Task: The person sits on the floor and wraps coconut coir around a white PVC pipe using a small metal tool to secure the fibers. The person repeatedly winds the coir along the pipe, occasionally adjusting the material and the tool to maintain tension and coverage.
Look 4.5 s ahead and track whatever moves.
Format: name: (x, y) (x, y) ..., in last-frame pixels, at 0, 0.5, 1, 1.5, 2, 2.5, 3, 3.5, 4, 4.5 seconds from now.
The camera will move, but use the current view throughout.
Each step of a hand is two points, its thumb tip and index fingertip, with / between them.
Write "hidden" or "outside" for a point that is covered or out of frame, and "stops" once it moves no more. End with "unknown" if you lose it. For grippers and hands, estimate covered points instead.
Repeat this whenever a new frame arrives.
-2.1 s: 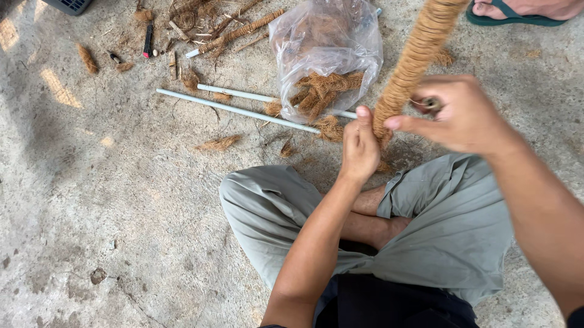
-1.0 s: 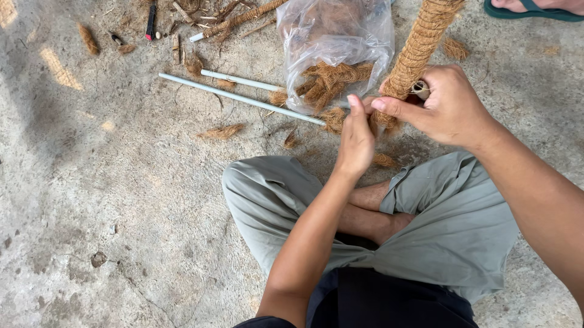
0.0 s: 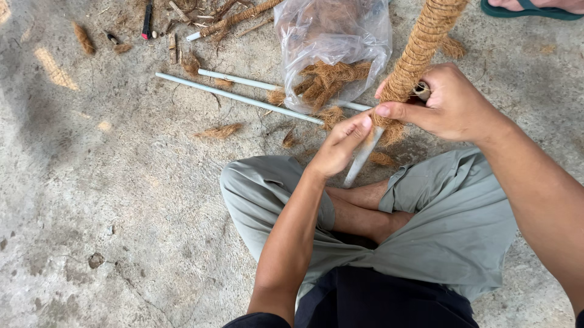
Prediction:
coir-wrapped white PVC pipe: (404, 76) (397, 81) (377, 82) (405, 86) (424, 82) (407, 80) (406, 70) (400, 71) (404, 73) (411, 77)
small tubular thread spool: (421, 90) (410, 101) (552, 46) (439, 104) (443, 87) (420, 94) (418, 84) (413, 82) (418, 83) (428, 90)
tuft of coconut coir: hidden hidden hidden hidden (375, 109) (362, 82) (358, 86) (360, 88) (364, 86) (358, 92)
left hand: (370, 122)/(380, 126) (394, 143)/(395, 136) (398, 147)/(382, 131) (398, 136)/(398, 92) (375, 108)/(388, 96) (361, 86)/(358, 69) (347, 83)/(349, 74) (353, 85)/(355, 77) (356, 85)/(364, 73) (355, 90)/(362, 75)
right hand: (382, 115)/(380, 98) (375, 129)/(370, 112) (477, 56)/(482, 57) (394, 132)/(409, 112) (394, 106)/(402, 94) (373, 111)/(378, 89) (373, 103)/(372, 93) (371, 102)/(367, 92) (376, 101)/(373, 90) (389, 97)/(388, 89)

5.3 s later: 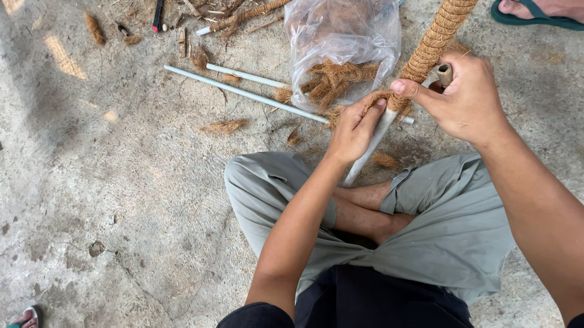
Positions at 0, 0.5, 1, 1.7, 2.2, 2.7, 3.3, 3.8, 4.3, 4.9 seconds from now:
coir-wrapped white PVC pipe: (417, 69) (413, 72) (418, 72) (411, 71) (369, 64) (358, 67) (411, 82) stops
small tubular thread spool: (444, 74) (440, 75) (445, 74) (434, 81) (537, 63) (497, 67) (441, 74) (450, 68) (442, 72) (442, 77)
tuft of coconut coir: (377, 100) (378, 103) (380, 118) (387, 111) hidden hidden (371, 125) (385, 129) (394, 123) hidden
left hand: (381, 103)/(388, 93) (380, 107)/(389, 92) (372, 114)/(390, 90) (413, 118)/(416, 100) (391, 86)/(379, 105) (389, 104)/(359, 112) (402, 135)/(392, 100) (375, 108)/(389, 107) (382, 100)/(392, 103) (415, 117)/(402, 115)
right hand: (398, 86)/(411, 79) (393, 90)/(406, 82) (397, 89)/(408, 78) (391, 98)/(398, 86) (502, 59)/(504, 77) (544, 50)/(523, 36) (392, 79)/(402, 77) (398, 76)/(404, 76) (395, 77)/(402, 79) (396, 82)/(402, 84)

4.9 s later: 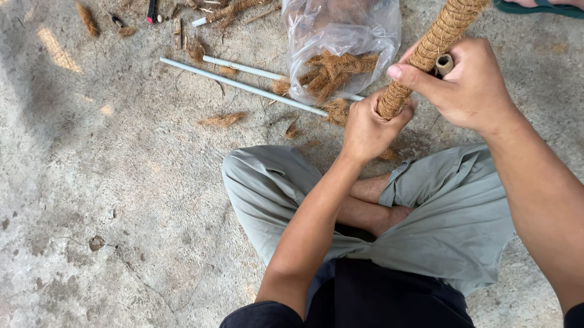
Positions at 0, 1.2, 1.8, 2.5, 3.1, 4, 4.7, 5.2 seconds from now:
coir-wrapped white PVC pipe: (412, 71) (365, 29) (395, 163) (386, 190) (299, 51) (292, 70) (350, 48) (438, 173)
small tubular thread spool: (443, 65) (363, 222) (394, 189) (419, 163) (422, 117) (433, 124) (372, 189) (521, 76)
left hand: (415, 106)/(402, 104) (334, 61)/(325, 58) (367, 149)/(359, 151) (387, 153)/(367, 158) (314, 55)/(312, 70) (311, 64)/(316, 85) (356, 53)/(350, 54) (421, 156)/(413, 159)
right hand: (395, 70)/(401, 72) (353, 218)/(370, 213) (457, 51)/(478, 52) (394, 168)/(406, 178) (397, 110)/(412, 134) (401, 118)/(420, 145) (349, 180)/(379, 185) (477, 101)/(523, 105)

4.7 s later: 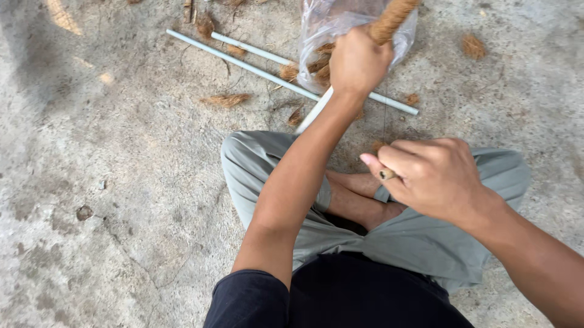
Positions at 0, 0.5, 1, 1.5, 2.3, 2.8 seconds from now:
coir-wrapped white PVC pipe: (379, 35) (444, 171) (451, 209) (438, 173) (370, 38) (351, 52)
small tubular thread spool: (387, 174) (543, 85) (530, 155) (504, 137) (453, 101) (441, 90)
left hand: (384, 40)/(377, 42) (430, 153)/(422, 154) (450, 179)/(435, 174) (461, 130)/(430, 134) (384, 46)/(374, 60) (367, 55)/(359, 78)
right hand: (365, 162)/(394, 171) (496, 104)/(540, 113) (496, 164)/(520, 179) (386, 159)/(387, 161) (423, 93)/(444, 121) (420, 81)/(429, 110)

